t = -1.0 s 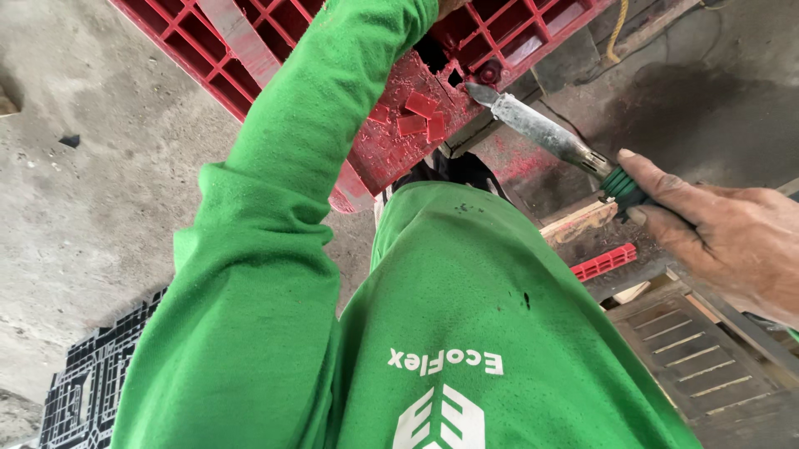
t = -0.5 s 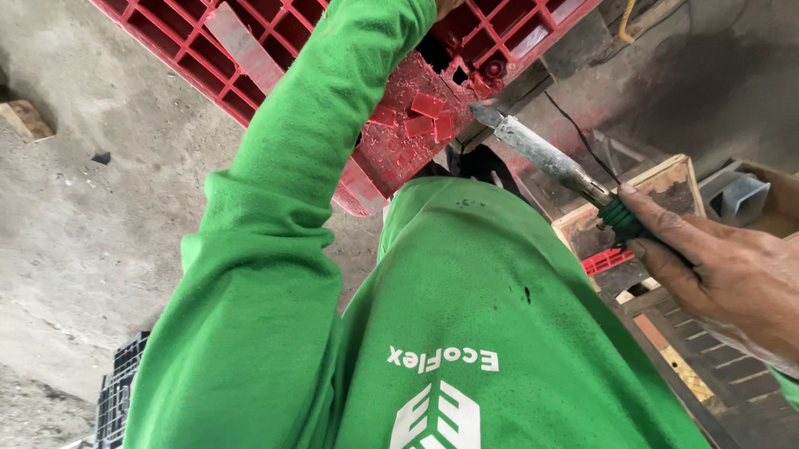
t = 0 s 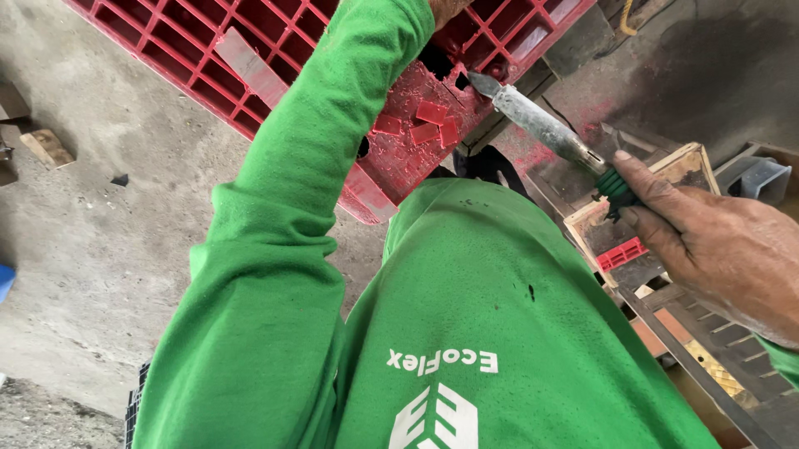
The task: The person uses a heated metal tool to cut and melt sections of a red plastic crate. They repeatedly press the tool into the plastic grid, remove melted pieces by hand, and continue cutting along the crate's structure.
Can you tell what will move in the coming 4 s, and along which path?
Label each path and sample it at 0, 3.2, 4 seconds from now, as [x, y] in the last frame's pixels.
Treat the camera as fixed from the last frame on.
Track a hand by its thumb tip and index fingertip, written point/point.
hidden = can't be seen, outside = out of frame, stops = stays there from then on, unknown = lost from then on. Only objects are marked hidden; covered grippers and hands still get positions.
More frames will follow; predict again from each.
soldering iron with green and black handle: [577, 152] [630, 170] [709, 146]
left hand: [503, 5]/[482, 11] outside [524, 147]/[509, 134]
right hand: [628, 231]/[626, 168] [579, 257]/[626, 200] [684, 228]/[706, 172]

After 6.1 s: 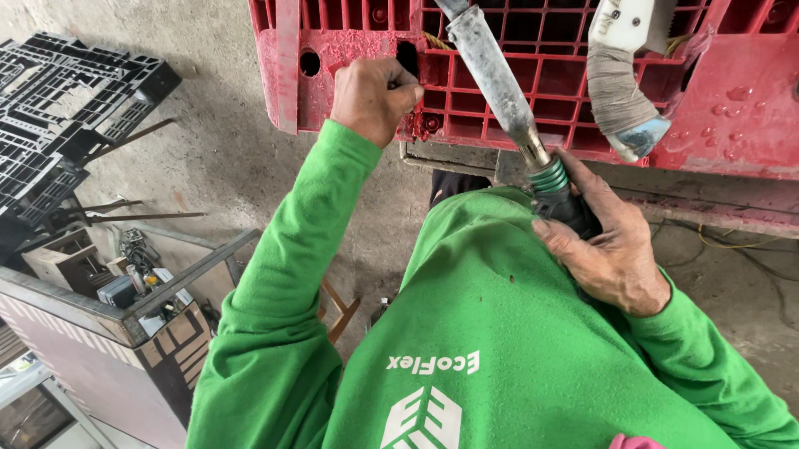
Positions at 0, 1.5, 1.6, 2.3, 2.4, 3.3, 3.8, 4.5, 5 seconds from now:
soldering iron with green and black handle: [528, 141] [565, 108] [565, 106] [580, 111] [589, 109] [533, 185] [499, 157] [499, 134] [524, 127]
small red plastic piece: hidden hidden hidden hidden hidden [424, 63] [409, 40] [419, 36] [412, 24]
left hand: [416, 86]/[412, 89] [421, 94]/[415, 85] [415, 93]/[413, 91] [418, 94]/[415, 84] [422, 89]/[418, 79] [422, 96]/[430, 75] [415, 83]/[422, 68] [416, 80]/[428, 59] [413, 80]/[430, 50]
right hand: [537, 227]/[565, 151] [563, 198]/[596, 126] [562, 197]/[595, 123] [576, 202]/[617, 126] [579, 202]/[600, 148] [547, 274]/[574, 205] [505, 254]/[533, 172] [518, 226]/[538, 143] [557, 219]/[579, 133]

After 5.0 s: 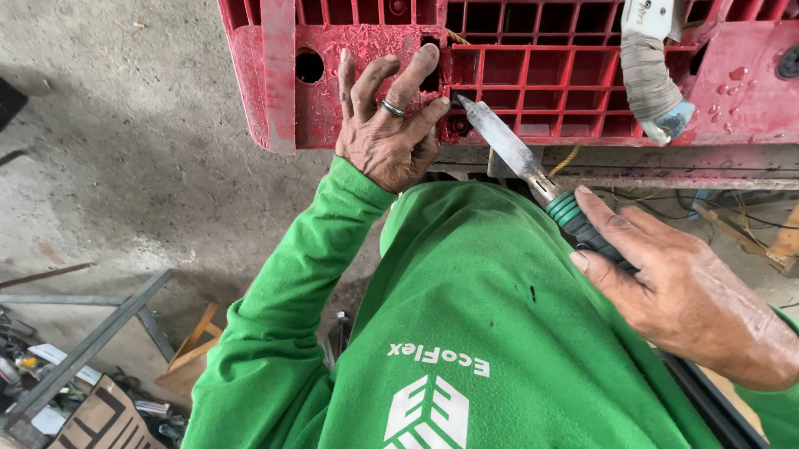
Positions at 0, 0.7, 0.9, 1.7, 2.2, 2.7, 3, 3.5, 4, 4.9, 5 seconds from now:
soldering iron with green and black handle: [541, 185] [530, 181] [533, 182] [559, 190] [568, 184] [564, 185] [556, 186] [547, 194] [517, 196] [531, 202] [528, 202]
small red plastic piece: [446, 94] [437, 98] [438, 99] [454, 113] [456, 110] [454, 107] [454, 110] [450, 102] [438, 97] [447, 97] [448, 98]
left hand: [422, 134]/[443, 109] [417, 135]/[433, 116] [418, 132]/[433, 117] [421, 143]/[448, 131] [427, 141]/[445, 129] [429, 138]/[444, 126] [429, 139]/[448, 123] [424, 137]/[441, 119] [422, 137]/[430, 117] [429, 141]/[435, 117] [429, 143]/[439, 117]
right hand: [581, 265]/[586, 191] [569, 264]/[568, 184] [573, 264]/[570, 188] [610, 272]/[602, 190] [625, 264]/[609, 184] [606, 259]/[603, 184] [601, 259]/[600, 189] [609, 257]/[588, 214] [576, 257]/[540, 214] [552, 284]/[561, 216] [554, 290]/[564, 216]

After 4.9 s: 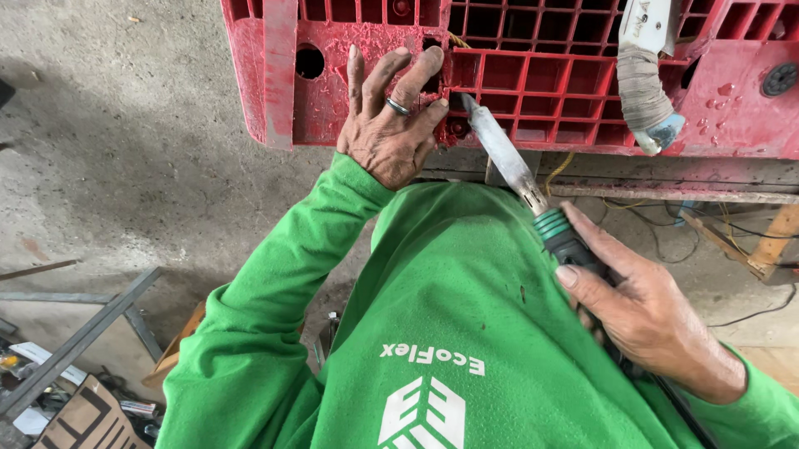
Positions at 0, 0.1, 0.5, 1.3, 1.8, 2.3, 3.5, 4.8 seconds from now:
soldering iron with green and black handle: [533, 196] [532, 196] [536, 181] [544, 185] [521, 196] [508, 187] [534, 207] [569, 195]
small red plastic piece: [446, 95] [446, 95] [446, 94] [449, 86] [447, 86] [439, 77] [451, 80] [445, 93]
left hand: [428, 139]/[435, 115] [428, 141]/[439, 115] [427, 137]/[438, 109] [429, 127]/[443, 101] [424, 122]/[442, 99] [419, 120]/[437, 91] [422, 105]/[443, 89] [417, 124]/[441, 103]
right hand: [558, 276]/[562, 208] [561, 281]/[568, 208] [575, 266]/[574, 199] [587, 265]/[595, 203] [576, 246]/[542, 208] [561, 240]/[534, 198] [554, 278]/[564, 220] [603, 267]/[603, 205]

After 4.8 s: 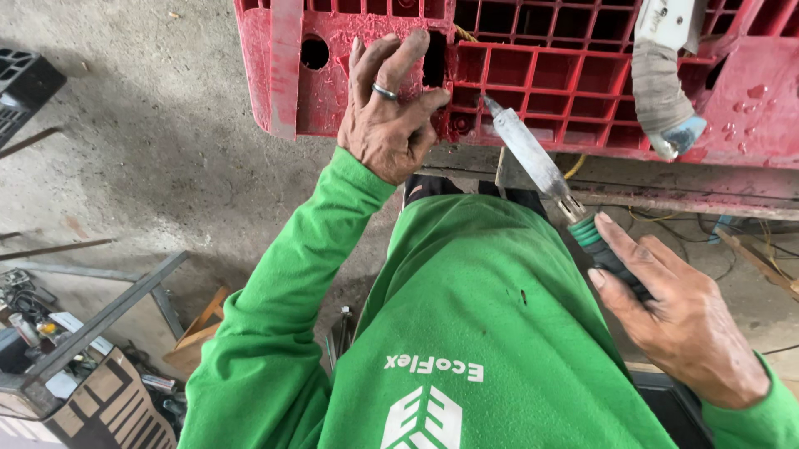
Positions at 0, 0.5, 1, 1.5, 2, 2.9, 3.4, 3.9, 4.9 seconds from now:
soldering iron with green and black handle: [568, 205] [567, 210] [558, 198] [563, 158] [565, 184] [524, 218] [542, 215] [540, 204] [542, 171]
small red plastic piece: [448, 92] [450, 105] [440, 109] [437, 108] [438, 108] hidden hidden hidden hidden
left hand: [420, 123]/[443, 102] [426, 139]/[442, 116] [417, 137]/[428, 122] [416, 146]/[425, 121] [408, 134]/[424, 116] [380, 108]/[402, 87] [398, 137]/[393, 109] [388, 110]/[387, 82] [346, 67]/[360, 20]
right hand: [598, 284]/[604, 218] [610, 297]/[604, 227] [633, 277]/[579, 217] [637, 226]/[578, 183] [627, 261]/[602, 203] [563, 284]/[559, 232] [578, 277]/[575, 227] [570, 268]/[570, 216] [570, 240]/[572, 182]

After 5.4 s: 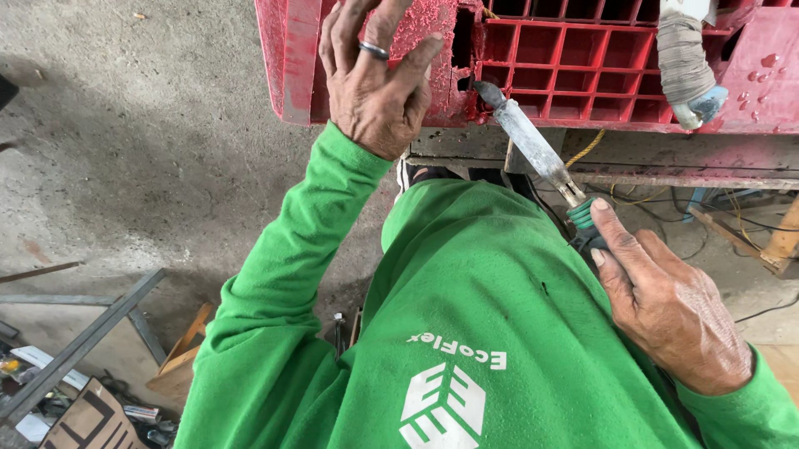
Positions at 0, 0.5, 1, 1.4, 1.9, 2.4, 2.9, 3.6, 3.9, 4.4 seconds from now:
soldering iron with green and black handle: [568, 190] [569, 193] [570, 195] [564, 187] [542, 188] [545, 197] [526, 232] [566, 228] stops
left hand: [416, 62]/[444, 33] [413, 76]/[444, 47] [418, 70]/[448, 42] [435, 64]/[456, 40] [419, 57]/[446, 18] [428, 44]/[454, 7] [478, 85]/[519, 74] [598, 31]/[627, 42] [601, 31]/[629, 44] [595, 29]/[621, 45]
right hand: [596, 264]/[599, 199] [598, 265]/[599, 203] [602, 263]/[601, 203] [582, 251]/[594, 199] [561, 257]/[571, 203] [551, 270]/[570, 219] [506, 300]/[541, 263] [534, 290]/[582, 256] [528, 297]/[574, 254] [535, 290]/[577, 254]

